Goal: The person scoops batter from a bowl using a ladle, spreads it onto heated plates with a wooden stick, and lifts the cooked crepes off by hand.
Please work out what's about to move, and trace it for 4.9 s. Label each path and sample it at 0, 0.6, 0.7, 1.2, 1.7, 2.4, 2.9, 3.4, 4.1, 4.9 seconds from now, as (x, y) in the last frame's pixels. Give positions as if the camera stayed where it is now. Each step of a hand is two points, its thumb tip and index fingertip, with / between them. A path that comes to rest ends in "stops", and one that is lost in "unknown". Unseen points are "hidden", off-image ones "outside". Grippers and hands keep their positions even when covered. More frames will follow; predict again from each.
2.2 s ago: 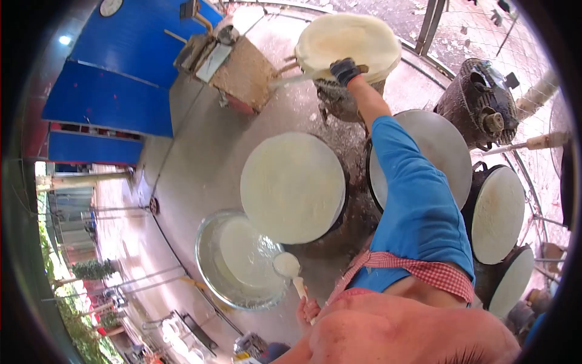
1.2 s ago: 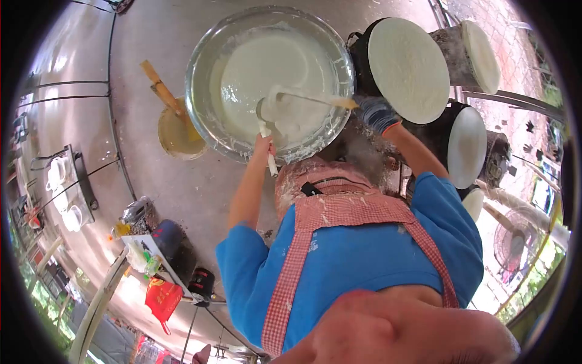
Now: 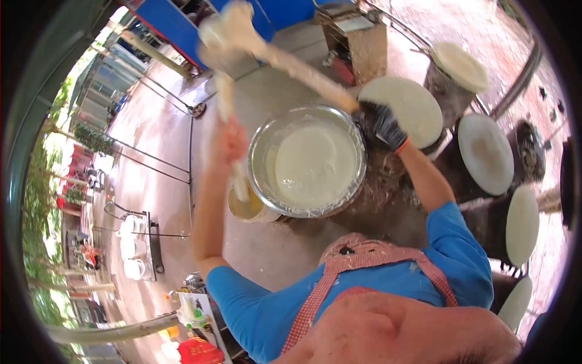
metal ladle with pale handle: (226, 96) (425, 164) (449, 182) (503, 146) (499, 104) (444, 146) (450, 149) (439, 166) (423, 176) (407, 189)
flat wooden spreading stick: (300, 71) (437, 193) (455, 220) (518, 173) (507, 165) (515, 164) (495, 143) (502, 153) (489, 158) (482, 151)
left hand: (232, 119)/(231, 119) (417, 162)/(428, 168) (444, 176)/(453, 186) (503, 154)/(500, 144) (493, 115)/(497, 100) (434, 158)/(439, 143) (446, 167)/(445, 150) (439, 186)/(434, 169) (427, 197)/(419, 181) (411, 216)/(406, 202)
right hand: (353, 118)/(356, 102) (446, 240)/(450, 236) (457, 265)/(459, 266) (509, 215)/(514, 209) (502, 191)/(503, 190) (501, 176)/(499, 178) (495, 171)/(495, 171) (505, 181)/(504, 178) (509, 183)/(506, 182) (508, 169)/(505, 168)

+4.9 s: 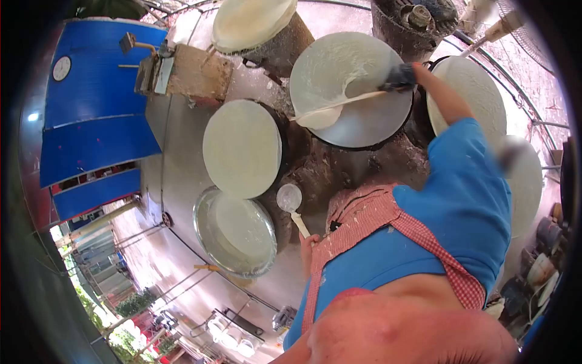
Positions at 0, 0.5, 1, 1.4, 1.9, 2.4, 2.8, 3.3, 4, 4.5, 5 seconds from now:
metal ladle with pale handle: (297, 219) (292, 231) (273, 238) (273, 254) (279, 244) (298, 233) (312, 226) (285, 225) (290, 177) (336, 152) (324, 210)
flat wooden spreading stick: (338, 104) (368, 120) (324, 161) (328, 156) (369, 140) (397, 106) (391, 62) (394, 104) (395, 100) (370, 142) (373, 167)
left hand: (316, 240)/(306, 228) (306, 249)/(295, 236) (280, 256)/(275, 242) (281, 269)/(279, 271) (285, 257)/(284, 267) (301, 248)/(296, 256) (318, 244)/(311, 253) (289, 239)/(292, 236) (291, 185)/(293, 180) (338, 158)/(336, 168) (319, 215)/(332, 213)
right hand: (391, 85)/(389, 84) (422, 111)/(420, 106) (350, 197)/(353, 188) (358, 185)/(359, 178) (381, 170)/(384, 163) (408, 158)/(410, 154) (407, 94)/(410, 93) (401, 137)/(399, 135) (419, 144)/(418, 134) (393, 182)/(392, 171) (387, 212)/(398, 202)

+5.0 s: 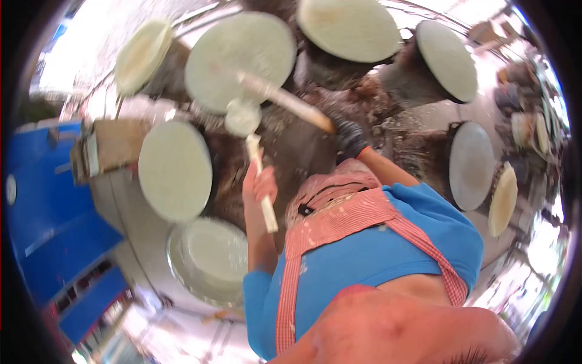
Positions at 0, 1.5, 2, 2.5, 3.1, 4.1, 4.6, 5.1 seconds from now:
metal ladle with pale handle: (255, 153) hidden hidden (228, 210) (215, 211) (243, 272) (206, 326) (205, 343)
flat wooden spreading stick: (284, 99) hidden hidden (107, 42) (149, 28) (227, 259) (215, 281) (199, 294)
large round crepe: (348, 25) hidden (140, 56) stops

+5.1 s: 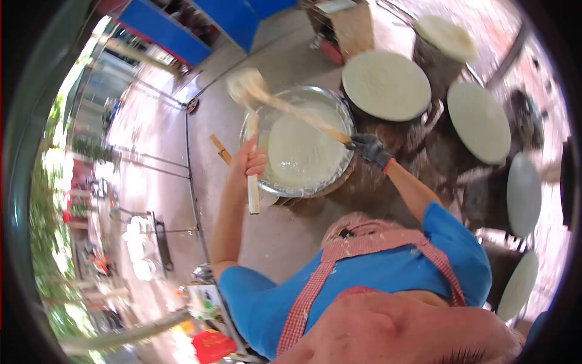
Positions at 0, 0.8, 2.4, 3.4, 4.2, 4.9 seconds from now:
metal ladle with pale handle: (252, 123) (520, 208) (502, 169) (483, 183) (472, 182) (461, 187)
flat wooden spreading stick: (305, 116) (501, 273) (528, 206) (541, 199) (533, 187) (505, 211)
left hand: (247, 135)/(251, 140) (516, 202)/(517, 213) (491, 174)/(499, 164) (477, 199)/(480, 183) (470, 200)/(467, 182) (461, 206)/(456, 188)
right hand: (351, 142)/(351, 141) (477, 304)/(479, 306) (517, 222)/(517, 223) (532, 227)/(531, 225) (535, 218)/(533, 218) (520, 244)/(519, 240)

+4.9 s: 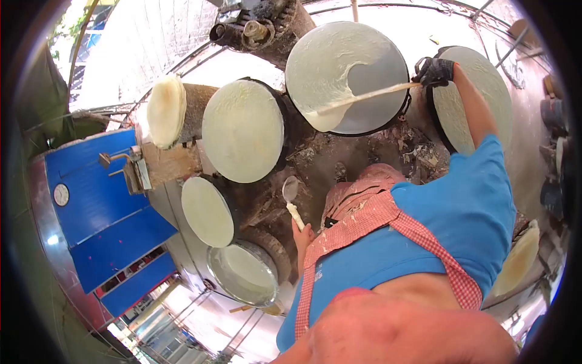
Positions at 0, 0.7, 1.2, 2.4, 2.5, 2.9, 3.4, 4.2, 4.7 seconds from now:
metal ladle with pale handle: (294, 211) (279, 219) (255, 239) (304, 213) (297, 212) (271, 211) (283, 183) (294, 187) (271, 266)
flat wooden spreading stick: (364, 96) (374, 111) (360, 134) (386, 47) (378, 90) (373, 103) (376, 106) (337, 150) (282, 207)
left hand: (309, 224)/(294, 215) (286, 236)/(278, 222) (261, 256)/(261, 256) (303, 231)/(299, 240) (299, 230)/(293, 236) (275, 230)/(278, 228) (280, 194)/(287, 181) (300, 198)/(302, 199) (273, 268)/(277, 276)
right hand: (419, 78)/(414, 77) (413, 184)/(412, 177) (359, 168)/(360, 159) (406, 87)/(409, 88) (384, 111)/(390, 105) (377, 142)/(379, 140) (403, 133)/(403, 125) (375, 202)/(378, 192) (327, 222)/(327, 216)

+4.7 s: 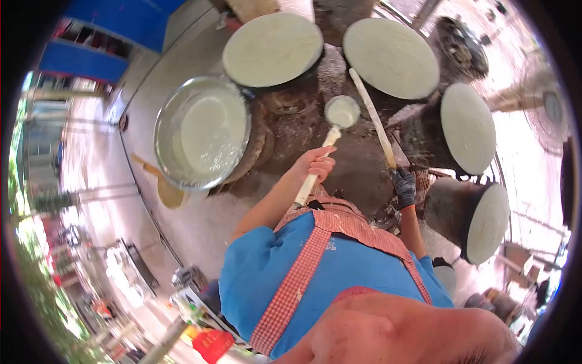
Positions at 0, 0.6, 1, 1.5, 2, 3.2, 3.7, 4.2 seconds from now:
metal ladle with pale handle: (331, 139) (201, 164) (210, 148) (100, 127) (141, 137) (430, 310) (466, 306) (445, 249)
flat wooden spreading stick: (374, 118) (214, 138) (223, 133) (153, 97) (197, 134) (409, 333) (402, 325) (429, 309)
left hand: (327, 145)/(321, 155) (205, 164)/(205, 162) (212, 152)/(212, 151) (101, 135)/(105, 126) (139, 137)/(134, 148) (423, 308)/(431, 308) (454, 298)/(467, 305) (432, 236)/(442, 239)
right hand: (393, 169)/(393, 166) (232, 133)/(237, 127) (240, 146)/(249, 140) (183, 122)/(190, 107) (221, 158)/(231, 155) (373, 329)/(378, 334) (390, 311)/(389, 311) (404, 307)/(403, 307)

